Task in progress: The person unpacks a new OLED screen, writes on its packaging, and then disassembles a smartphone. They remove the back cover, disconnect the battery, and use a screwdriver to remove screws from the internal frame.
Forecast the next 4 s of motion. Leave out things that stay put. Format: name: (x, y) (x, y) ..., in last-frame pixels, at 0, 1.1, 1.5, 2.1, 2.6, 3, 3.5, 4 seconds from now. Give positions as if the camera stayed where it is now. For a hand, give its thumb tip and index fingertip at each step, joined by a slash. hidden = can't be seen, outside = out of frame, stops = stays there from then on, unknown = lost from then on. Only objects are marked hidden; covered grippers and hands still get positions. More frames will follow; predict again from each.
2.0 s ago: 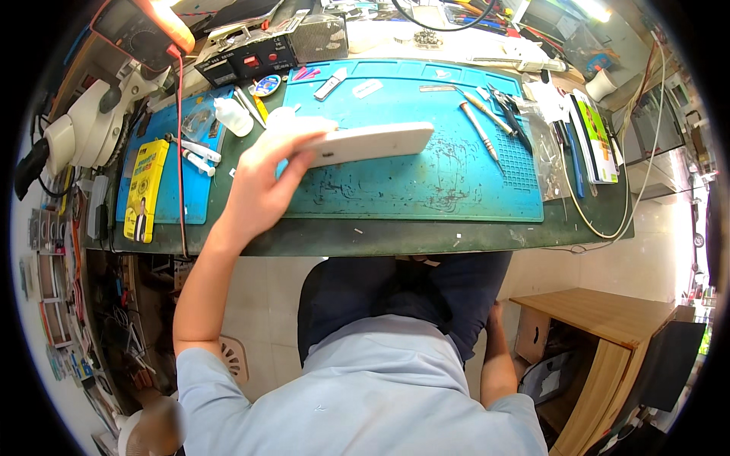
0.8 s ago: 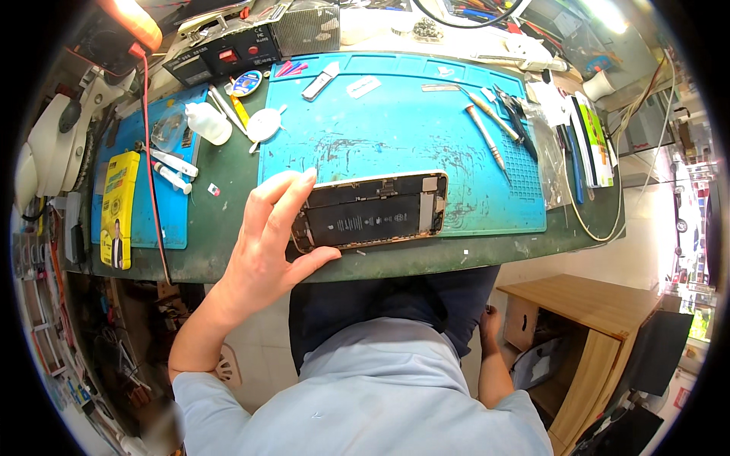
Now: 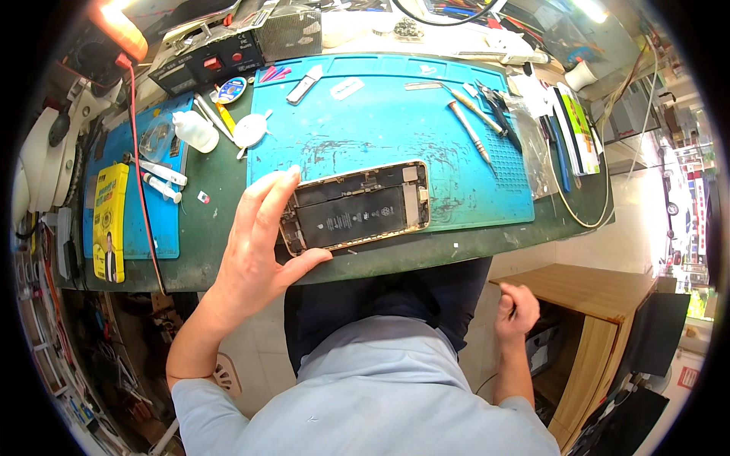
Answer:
opened smartphone body with exposed battery: (354, 209) (335, 164) (335, 184) (336, 186) (331, 186) (330, 185) (333, 186) (336, 187)
slim silver tool with yellow band: (501, 286) (508, 171) (514, 185) stops
white charging cable: (584, 223) (584, 223) (584, 223) (561, 203) (617, 204) (600, 213) (640, 280) (604, 242)
left hand: (322, 256)/(297, 171) (331, 172)/(338, 144) (344, 184)/(340, 153) (346, 188)/(345, 155) (340, 184)/(340, 156) (339, 188)/(342, 156) (341, 185)/(342, 158) (345, 190)/(346, 161)
right hand: (501, 289)/(505, 281) (505, 186)/(511, 173) (550, 163)/(551, 161) (562, 165)/(565, 170) (630, 155)/(625, 152) (592, 215)/(593, 214) (653, 305)/(653, 297) (602, 259)/(603, 254)

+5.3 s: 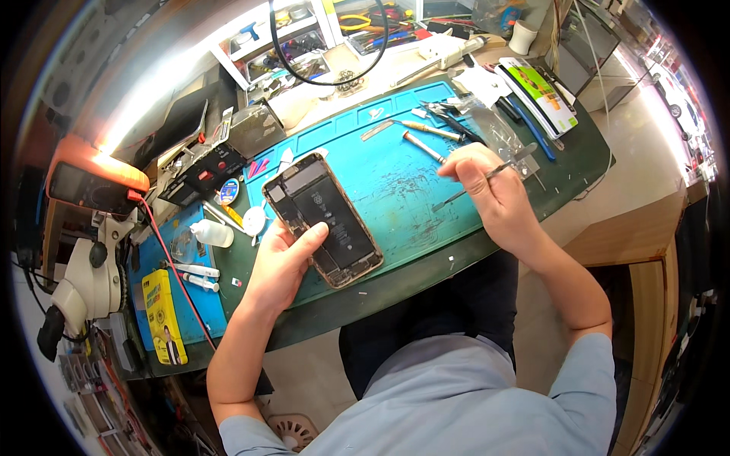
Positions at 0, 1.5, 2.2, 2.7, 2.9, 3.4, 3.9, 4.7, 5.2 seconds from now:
opened smartphone body with exposed battery: (323, 221) (323, 222) (353, 239) (333, 254) stops
long metal pry tool: (486, 177) (439, 179) (427, 166) (423, 205) stops
spray can with red straw: hidden hidden hidden hidden hidden (94, 370) (94, 370) (97, 371) (99, 431)
left hand: (322, 227)/(320, 200) (330, 246)/(326, 211) (345, 223)/(335, 198) (201, 345)/(187, 349) (151, 376)/(140, 376) (150, 421)/(144, 418) (169, 434)/(162, 429) (96, 362)/(84, 364) unknown
right hand: (464, 163)/(448, 165) (384, 184)/(372, 181) (452, 193)/(451, 173) (468, 181)/(465, 165) (478, 182)/(475, 168) (506, 190)/(493, 177) (252, 436)/(239, 449) (242, 443)/(232, 438) (256, 432)/(236, 423)

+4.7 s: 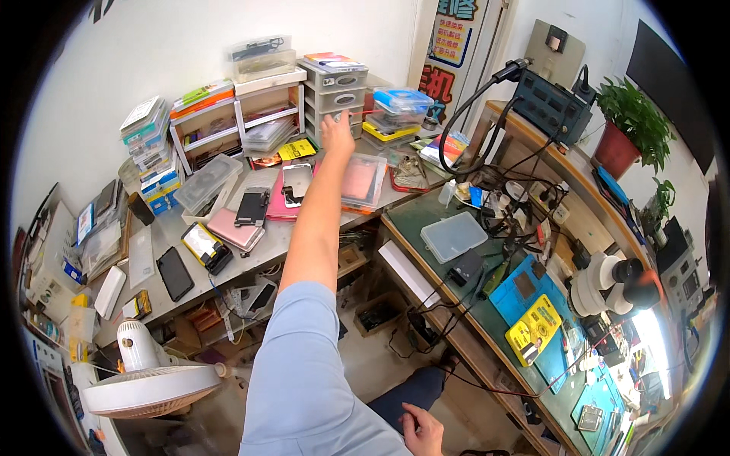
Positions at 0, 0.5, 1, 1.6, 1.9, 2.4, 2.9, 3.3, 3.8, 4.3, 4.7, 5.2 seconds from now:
spray can with red straw: (336, 131) (398, 181) outside outside outside outside outside outside (587, 400) (587, 394) stops
red multimeter lead: (547, 389) (547, 389) (547, 389) (547, 389) (547, 389) (546, 402) (542, 408) (525, 387) (531, 391) (549, 396) stops
left hand: (352, 135)/(347, 111) (426, 184)/(402, 148) outside outside/(565, 453) (510, 447)/(526, 444) (498, 434)/(498, 421) (490, 406)/(490, 400) (462, 378)/(463, 376) (453, 382)/(455, 377) (399, 333)/(391, 318) (308, 189)/(250, 167) (293, 198)/(258, 157)
right hand: (407, 417)/(406, 404) (433, 427)/(447, 411) outside unknown

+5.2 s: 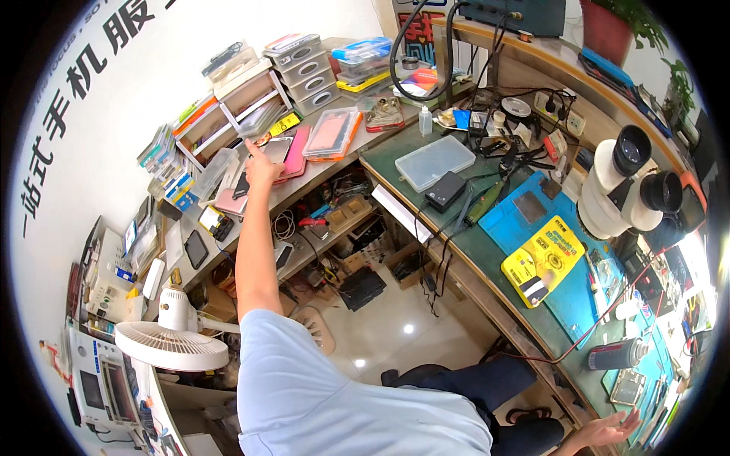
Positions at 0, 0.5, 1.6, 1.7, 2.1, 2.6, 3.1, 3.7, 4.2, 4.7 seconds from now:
white phone screen assembly: (275, 152) (249, 153) (558, 436) (557, 436) (547, 433) (545, 431) (549, 434) (543, 435) (537, 433) (545, 447)
left hand: (283, 167)/(245, 142) (222, 194)/(258, 163) (516, 440)/(565, 418) (516, 438)/(562, 419) (512, 440)/(539, 430) (524, 434)/(534, 421) (527, 437)/(544, 422) (532, 425)/(541, 413) (523, 425)/(532, 411) (527, 436)/(539, 427)
right hand: (626, 411)/(640, 419) (621, 420)/(632, 420) (545, 451)/(558, 435) (544, 451)/(557, 434) (543, 447)/(554, 428) (535, 442)/(561, 422) (539, 439)/(558, 427) (536, 443)/(557, 430) (525, 447)/(548, 428) (535, 452)/(556, 442)

